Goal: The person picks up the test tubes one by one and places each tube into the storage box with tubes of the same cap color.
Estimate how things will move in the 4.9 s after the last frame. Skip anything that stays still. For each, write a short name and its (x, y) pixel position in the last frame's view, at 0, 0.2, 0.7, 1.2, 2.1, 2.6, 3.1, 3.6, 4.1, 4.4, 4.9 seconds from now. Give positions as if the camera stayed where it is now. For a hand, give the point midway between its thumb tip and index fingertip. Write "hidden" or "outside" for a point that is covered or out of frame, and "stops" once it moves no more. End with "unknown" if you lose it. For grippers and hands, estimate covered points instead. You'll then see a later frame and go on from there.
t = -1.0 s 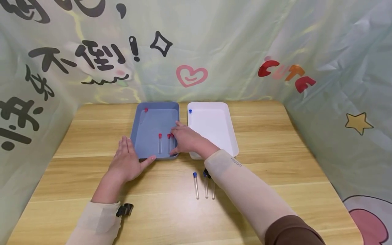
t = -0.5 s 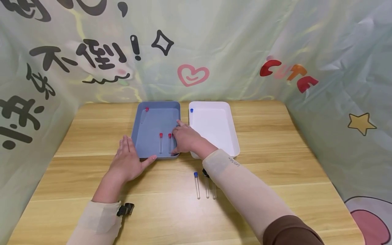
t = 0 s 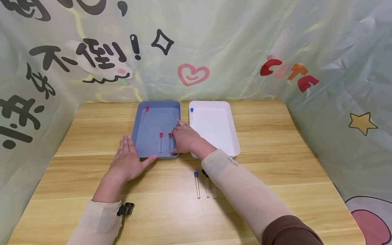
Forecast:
right hand: (175, 143) (175, 143) (174, 143) (173, 142) (178, 141) (190, 140) (207, 138) (222, 140) (228, 140) stops

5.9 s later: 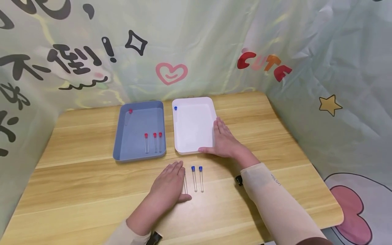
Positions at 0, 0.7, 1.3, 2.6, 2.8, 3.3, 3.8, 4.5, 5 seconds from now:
blue-capped test tube: (185, 181) (184, 183) (185, 174) (183, 149) (183, 147) (186, 141) (186, 138) (191, 136) (191, 137)
left hand: (190, 183) (190, 185) (191, 175) (189, 149) (188, 146) (191, 141) (191, 138) (195, 138) (195, 139)

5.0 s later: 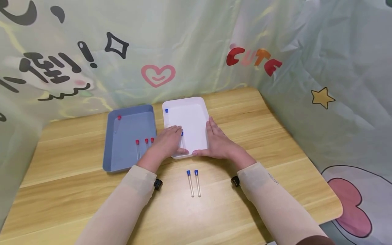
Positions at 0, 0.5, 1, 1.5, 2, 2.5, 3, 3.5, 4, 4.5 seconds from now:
left hand: (188, 141) (188, 141) (190, 138) (189, 134) (184, 140) (183, 152) (186, 164) (191, 173) (194, 180) (195, 183)

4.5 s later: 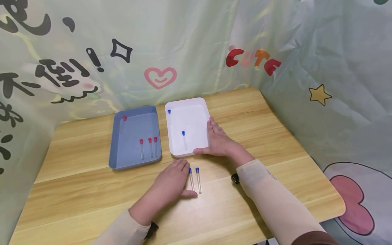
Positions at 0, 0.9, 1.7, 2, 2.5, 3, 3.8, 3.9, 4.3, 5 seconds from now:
blue-capped test tube: (192, 180) (191, 181) (191, 181) (190, 180) (189, 178) (184, 170) (177, 155) (178, 153) (179, 149) (183, 140)
left hand: (196, 180) (195, 183) (195, 181) (194, 180) (193, 178) (188, 169) (181, 154) (181, 153) (183, 148) (187, 140)

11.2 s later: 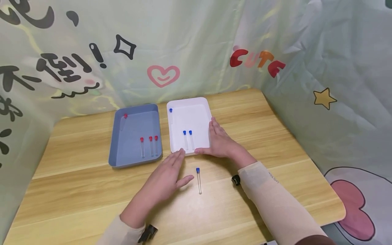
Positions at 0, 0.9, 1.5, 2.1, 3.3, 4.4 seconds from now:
blue-capped test tube: (199, 180) (199, 180) (199, 180) (199, 180) (198, 181) (189, 175)
left hand: (191, 164) (203, 178) (204, 180) (204, 182) (203, 183) (193, 175)

